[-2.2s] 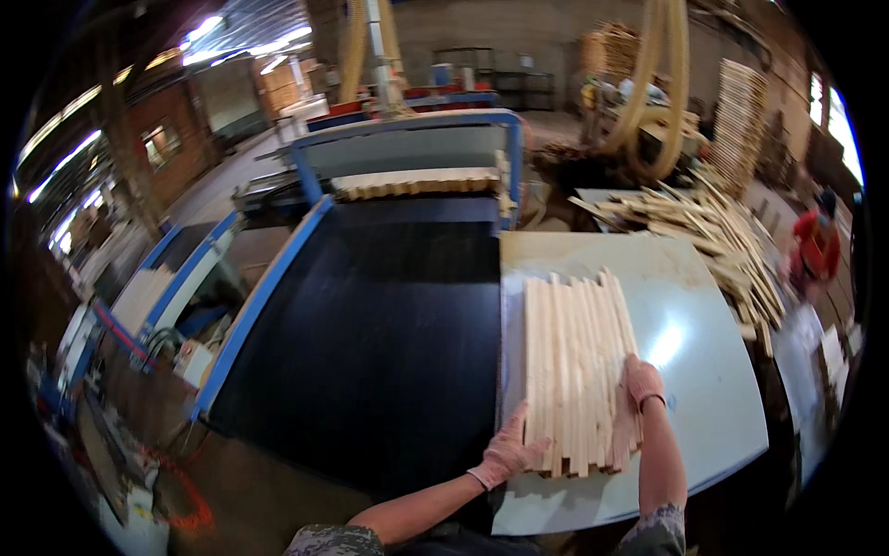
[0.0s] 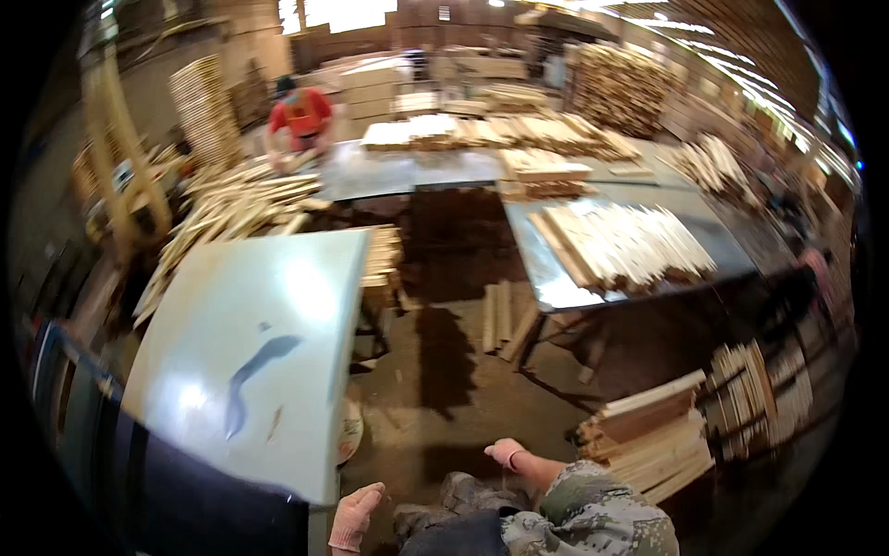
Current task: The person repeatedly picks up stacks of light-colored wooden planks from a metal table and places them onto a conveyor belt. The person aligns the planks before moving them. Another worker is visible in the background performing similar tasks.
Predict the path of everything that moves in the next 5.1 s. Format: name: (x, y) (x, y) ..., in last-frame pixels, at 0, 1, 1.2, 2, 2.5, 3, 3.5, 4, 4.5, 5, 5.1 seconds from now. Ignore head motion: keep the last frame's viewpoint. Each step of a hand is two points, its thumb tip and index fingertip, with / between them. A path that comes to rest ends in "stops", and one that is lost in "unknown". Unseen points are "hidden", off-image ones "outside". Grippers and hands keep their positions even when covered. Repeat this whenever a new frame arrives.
bundle of pale and brown planks: (583, 247) (583, 247) (583, 247) (605, 268) (573, 284) (583, 281) (571, 284) (577, 276) (572, 286) stops
left hand: (376, 494)/(385, 488) (440, 350)/(441, 361) (468, 321)/(465, 330) (535, 272)/(527, 278) (533, 252)/(537, 265) (540, 251)/(529, 260) (540, 263)/(536, 271) (574, 250)/(561, 255) (557, 257)/(547, 264) (558, 263)/(534, 263) (558, 262)/(540, 262)
right hand: (483, 459)/(490, 463) (567, 389)/(569, 392) (591, 357)/(600, 365) (670, 288)/(682, 293) (638, 301)/(641, 303) (637, 257)/(636, 263) (615, 275)/(613, 281) (607, 268)/(607, 272) (605, 278)/(607, 281) stops

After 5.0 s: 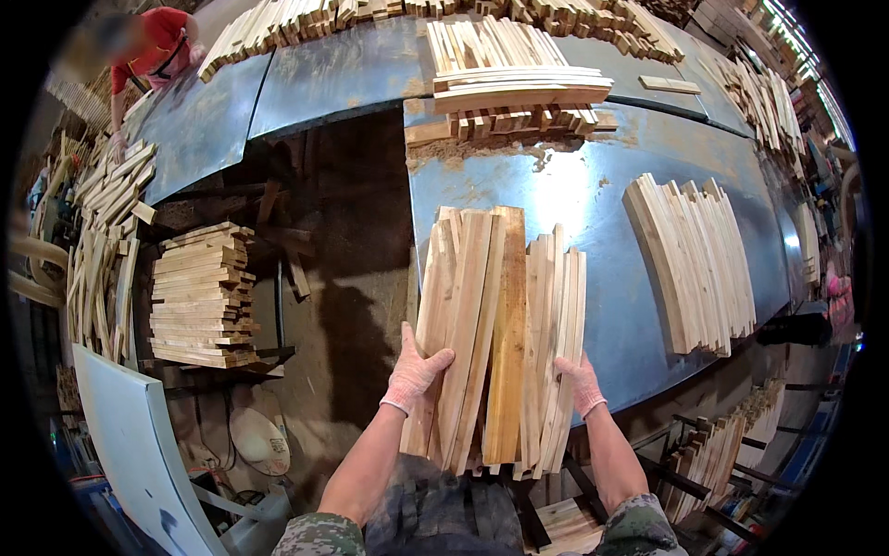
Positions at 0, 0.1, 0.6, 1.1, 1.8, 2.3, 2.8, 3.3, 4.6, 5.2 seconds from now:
bundle of pale and brown planks: (495, 341) (497, 342) (464, 358) (466, 361) (272, 361) (209, 490) (188, 500) (187, 511) (175, 472) (174, 495)
left hand: (453, 355)/(413, 325) (452, 355)/(425, 321) (430, 377)/(415, 360) (422, 388)/(414, 366) (205, 481)/(210, 451) (186, 552)/(190, 539) (177, 541)/(179, 530) (182, 549)/(188, 555) (160, 540)/(161, 532) (176, 539)/(174, 533)
right hand: (558, 361)/(566, 342) (559, 363)/(566, 344) (523, 378)/(529, 353) (521, 380)/(526, 353) (241, 444)/(230, 400) (171, 502)/(175, 494) (146, 497)/(152, 483) (145, 499)/(126, 465) (147, 518)/(135, 489) (150, 542)/(144, 520)

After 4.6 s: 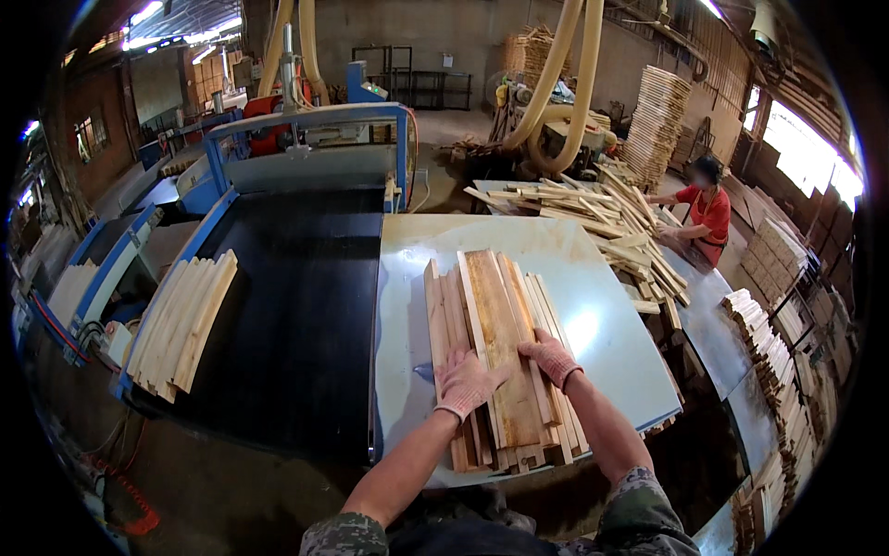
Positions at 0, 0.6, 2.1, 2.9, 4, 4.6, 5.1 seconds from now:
bundle of pale and brown planks: (497, 359) (504, 355) (539, 355) (523, 362) (500, 365) (495, 367) (493, 364)
left hand: (512, 371)/(478, 350) (464, 368)/(453, 356) (614, 361)/(582, 375) (444, 330)/(440, 334) (447, 377)/(409, 351) (430, 389)/(390, 362) (430, 404)/(390, 365)
right hand: (519, 349)/(535, 331) (503, 349)/(507, 336) (595, 352)/(599, 355) (554, 356)/(565, 321) (481, 380)/(489, 336) (436, 393)/(439, 356) (447, 397)/(450, 359)

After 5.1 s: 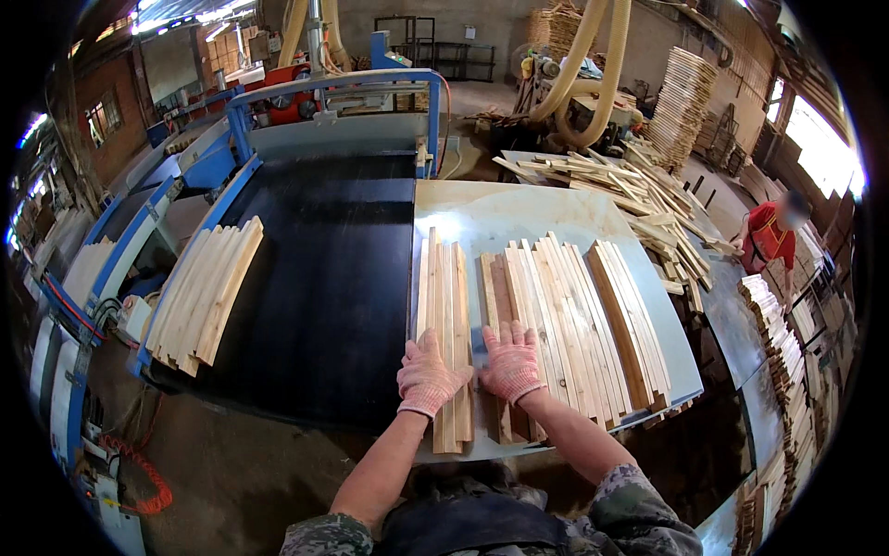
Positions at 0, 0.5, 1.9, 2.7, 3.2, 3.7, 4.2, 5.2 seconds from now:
bundle of pale and brown planks: (535, 334) (553, 335) (284, 297) (470, 289) hidden hidden hidden hidden
left hand: (468, 373)/(429, 333) (492, 370)/(454, 334) (277, 404)/(272, 397) (574, 468)/(571, 475) (658, 494)/(646, 494) (715, 452)/(703, 455) (737, 441)/(725, 443) (791, 368)/(788, 351)
right hand: (485, 366)/(489, 327) (515, 354)/(520, 317) (352, 325)/(376, 313) (598, 465)/(589, 458) outside (642, 537)/(635, 540) (658, 514)/(653, 517) (702, 485)/(696, 486)

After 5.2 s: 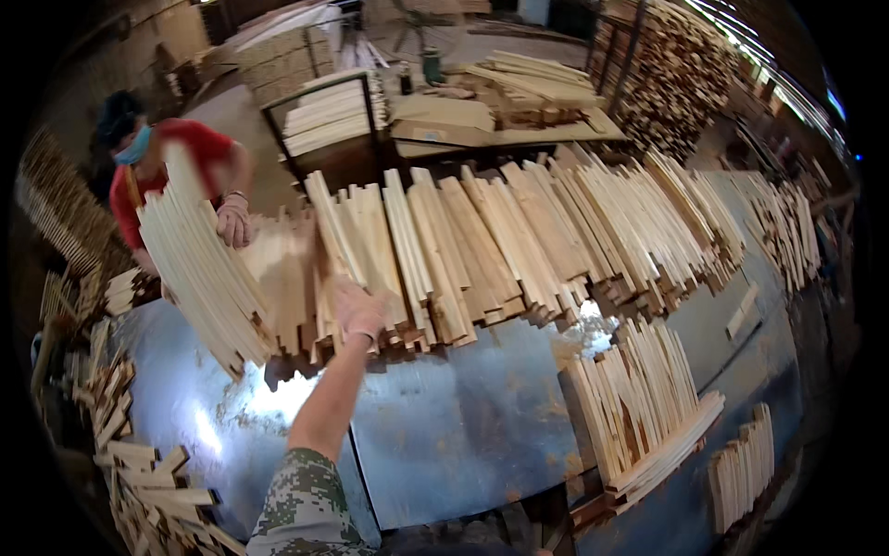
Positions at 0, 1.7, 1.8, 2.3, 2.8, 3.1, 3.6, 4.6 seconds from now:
wide stack of pale wooden planks: (382, 271) (382, 271) (382, 271) (382, 271) (366, 272) (365, 272) (362, 275) (354, 285)
small bunch of narrow wooden strips: (338, 243) (692, 439) (682, 432) (674, 416) stops
left hand: (384, 293)/(342, 281) (639, 477)/(636, 454) (636, 468)/(630, 448) (512, 441)/(496, 431) (345, 354)/(303, 344) (345, 341)/(315, 332) (306, 353)/(274, 347) (311, 369)/(282, 371)
right hand: (533, 540)/(528, 540) outside (565, 547)/(564, 550) (549, 510)/(548, 508) (458, 333)/(473, 324) (433, 316)/(451, 297) (413, 294)/(428, 279) (424, 316)/(430, 295)

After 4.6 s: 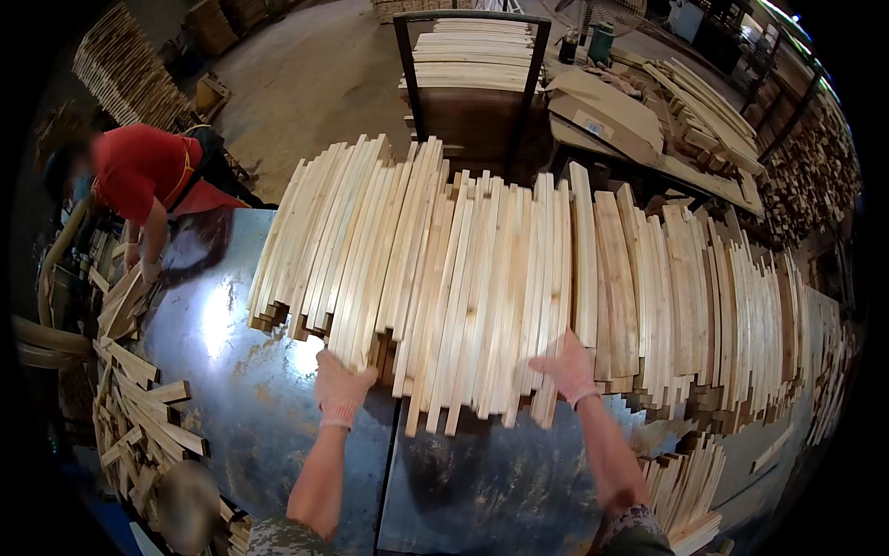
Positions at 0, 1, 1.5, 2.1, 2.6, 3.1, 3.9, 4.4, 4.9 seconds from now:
wide stack of pale wooden planks: (465, 292) (448, 372) (442, 392) (432, 434) (353, 480) outside outside outside outside
left hand: (371, 374)/(332, 362) (349, 379)/(353, 374) (341, 412)/(347, 398) (319, 503)/(328, 471) outside unknown
right hand: (533, 362)/(547, 336) (527, 417)/(536, 403) (529, 434)/(526, 420) (545, 496)/(538, 472) outside/(507, 544) outside unknown

